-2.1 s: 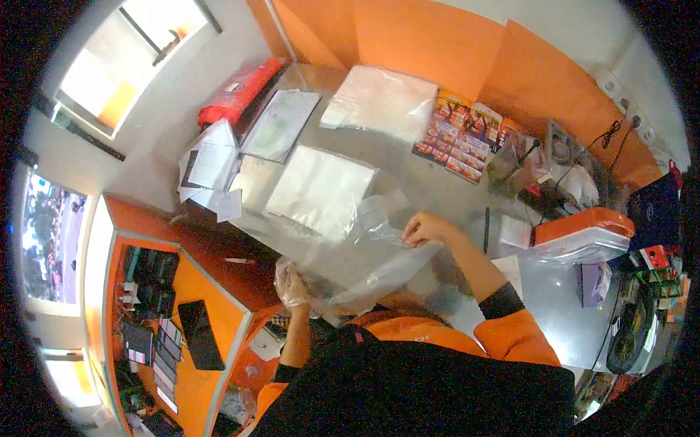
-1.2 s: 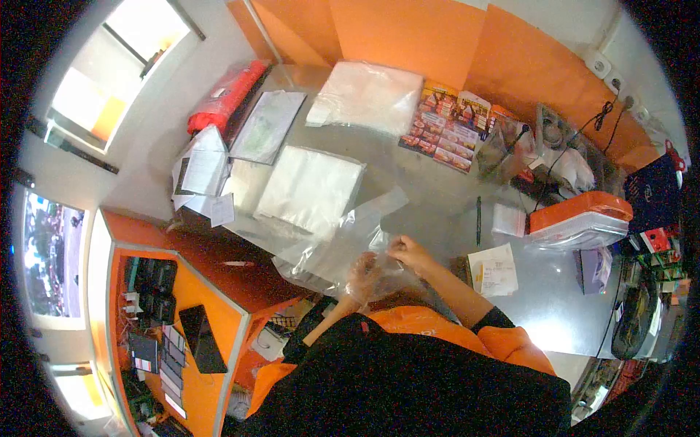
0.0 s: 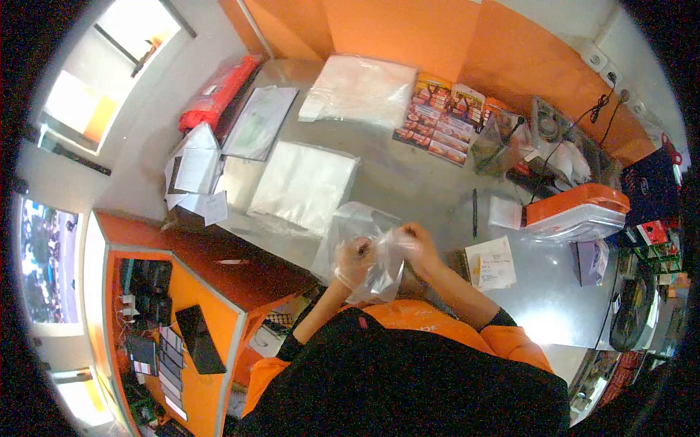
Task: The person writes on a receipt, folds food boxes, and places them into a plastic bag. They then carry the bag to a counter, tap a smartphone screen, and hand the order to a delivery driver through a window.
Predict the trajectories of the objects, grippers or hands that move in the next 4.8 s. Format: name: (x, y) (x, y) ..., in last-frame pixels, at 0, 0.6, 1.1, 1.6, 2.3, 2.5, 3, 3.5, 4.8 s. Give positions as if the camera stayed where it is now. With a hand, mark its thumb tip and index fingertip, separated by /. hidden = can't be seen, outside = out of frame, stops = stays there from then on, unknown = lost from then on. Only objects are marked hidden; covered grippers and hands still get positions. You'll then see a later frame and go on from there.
clear plastic bag: (363, 249) (373, 248) (390, 223) (425, 223) (428, 229) (434, 229) (431, 227) (450, 223) (453, 253)
white food box with receipt: (490, 263) (490, 263) (490, 263) (490, 263) (541, 273) stops
white food box with yellow lettering: hidden hidden hidden hidden (494, 262) (491, 264) (438, 221) (432, 184) hidden
left hand: (373, 250)/(369, 250) (359, 250)/(358, 241) (315, 242)/(312, 225) (387, 199)/(385, 192) (402, 215)/(395, 206) (418, 215)/(411, 205) (428, 276)/(424, 265) (452, 293)/(446, 285) (480, 246)/(487, 228)
right hand: (397, 236)/(395, 232) (406, 213)/(409, 207) (453, 181)/(469, 168) (493, 264)/(497, 213) (521, 300)/(532, 257) (491, 292)/(480, 258) (434, 226)/(436, 207) (438, 182)/(438, 177) (422, 246)/(428, 225)

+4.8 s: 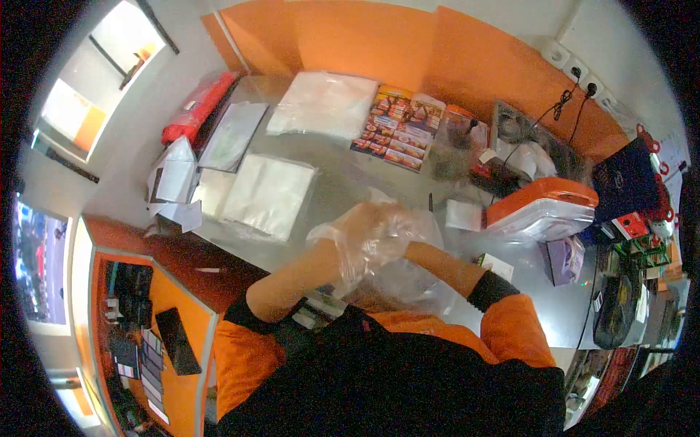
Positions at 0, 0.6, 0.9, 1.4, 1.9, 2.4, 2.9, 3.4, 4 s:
clear plastic bag: (394, 251) (403, 246) (416, 249) (443, 255) (432, 249) (388, 239) (375, 227) (376, 232) (387, 240)
white food box with receipt: (497, 269) (497, 269) (497, 269) (492, 271) (410, 255) (388, 244) (369, 234) (360, 248) (372, 261)
left hand: (401, 238)/(409, 222) (387, 210)/(396, 198) (388, 247)/(400, 228) (403, 238)/(407, 227) (407, 255)/(415, 244) (357, 238)/(362, 228) (351, 227)/(356, 222) (351, 232)/(361, 221) (360, 247)/(374, 238)
right hand: (372, 248)/(379, 228) (387, 249)/(398, 240) (421, 283)/(397, 261) (485, 299)/(486, 259) (368, 275)/(370, 237) (354, 258)/(353, 225) (343, 249)/(339, 219) (355, 261)/(353, 229) (375, 278)/(376, 247)

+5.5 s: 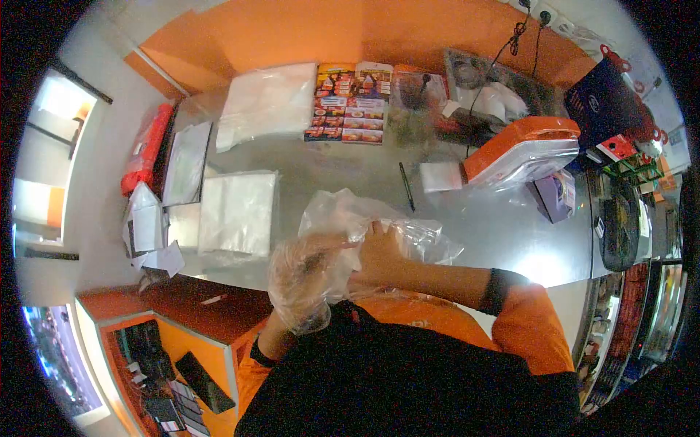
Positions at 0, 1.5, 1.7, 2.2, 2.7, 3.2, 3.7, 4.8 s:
clear plastic bag: (366, 238) (348, 235) (347, 240) (347, 267) (347, 240) (360, 245) (353, 236) (346, 259)
white food box with receipt: (350, 258) hidden (335, 250) (328, 244) (325, 242) (341, 241) (318, 252) (318, 252)
white food box with yellow lettering: hidden hidden (375, 233) (376, 233) (377, 234) (377, 239) (388, 231) (388, 261)
left hand: (337, 256)/(344, 239) (356, 247)/(352, 216) (318, 244)/(311, 215) (378, 268)/(361, 232) (361, 247)/(354, 227) (351, 255)/(348, 232) (359, 263)/(355, 244) (364, 240)/(359, 218)
right hand: (354, 273)/(348, 227) (373, 275)/(369, 246) (395, 218)/(401, 186) (338, 264)/(331, 237) (390, 228)/(392, 183) (355, 256)/(348, 237) (349, 240)/(355, 222) (368, 253)/(353, 242)

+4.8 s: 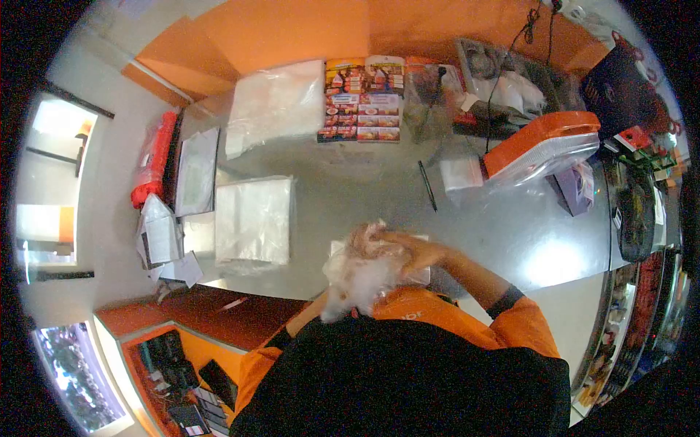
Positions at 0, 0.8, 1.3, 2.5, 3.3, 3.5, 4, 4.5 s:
clear plastic bag: (370, 268) (373, 261) (375, 258) (408, 244) (399, 245) (398, 246) (397, 242) (392, 236)
white food box with receipt: (341, 262) (367, 229) (381, 210) (430, 237) (428, 237) (424, 235) (430, 237) (430, 233)
white food box with yellow lettering: (410, 260) (414, 266) (417, 269) (402, 249) (403, 249) (401, 248) (397, 266) (385, 267)
right hand: (393, 260)/(376, 249) (386, 211)/(373, 213) (405, 194)/(387, 205) (564, 119)/(561, 111) (569, 121)/(570, 120) (585, 121)/(584, 121) (456, 246)/(453, 240) (413, 250)/(414, 243)

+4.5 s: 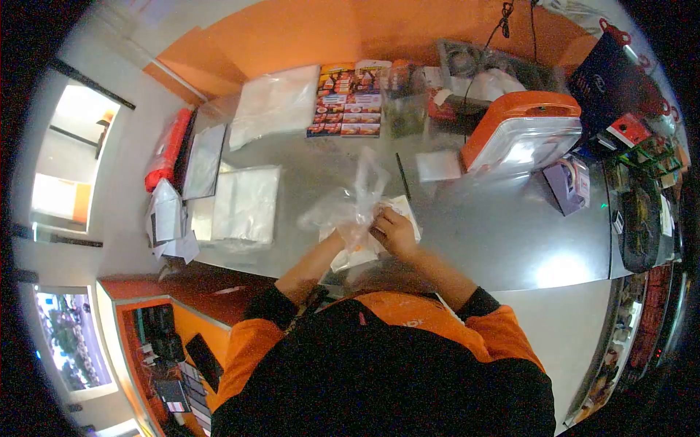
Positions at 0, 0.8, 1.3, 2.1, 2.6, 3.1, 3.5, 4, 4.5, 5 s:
clear plastic bag: (359, 219) (363, 224) (355, 216) (353, 216) (353, 215) (350, 217) (352, 214) (353, 213) (354, 208) (350, 206)
white food box with yellow lettering: (350, 247) (340, 228) (345, 228) (354, 227) stops
thin white cable tie: hidden hidden hidden hidden (377, 204) (371, 206) (372, 207) (375, 206) (366, 216) (361, 214)
left hand: (378, 216)/(381, 210) (378, 228)/(372, 214) (360, 219)/(355, 205) (356, 210)/(350, 197) (352, 208)/(358, 200) (361, 211)/(360, 200) (359, 210)/(360, 200) (355, 205)/(357, 195) (363, 220)/(367, 203) (359, 220)/(363, 212)
right hand: (374, 230)/(374, 222) (370, 220)/(373, 216) (363, 229)/(363, 219) (369, 218)/(368, 212) (372, 211)/(376, 204) (371, 212)/(378, 208) (372, 213)/(378, 209) (373, 214)/(377, 210) (376, 226)/(373, 219) (365, 227)/(367, 220)

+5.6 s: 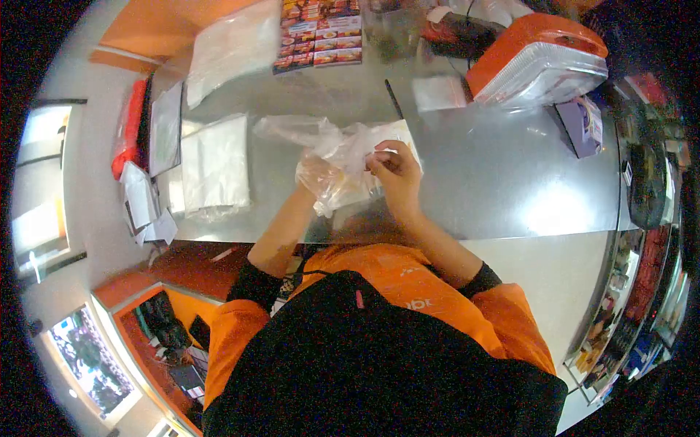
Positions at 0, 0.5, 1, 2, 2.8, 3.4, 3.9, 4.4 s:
clear plastic bag: (345, 158) (345, 156) (344, 155) (350, 162) (359, 160) (322, 281) (367, 419) outside
white food box with yellow lettering: (350, 184) (350, 184) (350, 184) hidden (324, 181) hidden hidden hidden
left hand: (354, 165)/(351, 148) (350, 154)/(357, 144) (353, 158)/(359, 148) (360, 175)/(356, 151) (381, 173)/(376, 158) (334, 249)/(318, 239) (357, 414)/(352, 407) outside
right hand: (369, 159)/(371, 152) (372, 156)/(377, 152) (371, 154)/(373, 150) (381, 165)/(382, 153) (398, 158)/(393, 152) (331, 273)/(327, 265) (353, 419)/(349, 418) outside

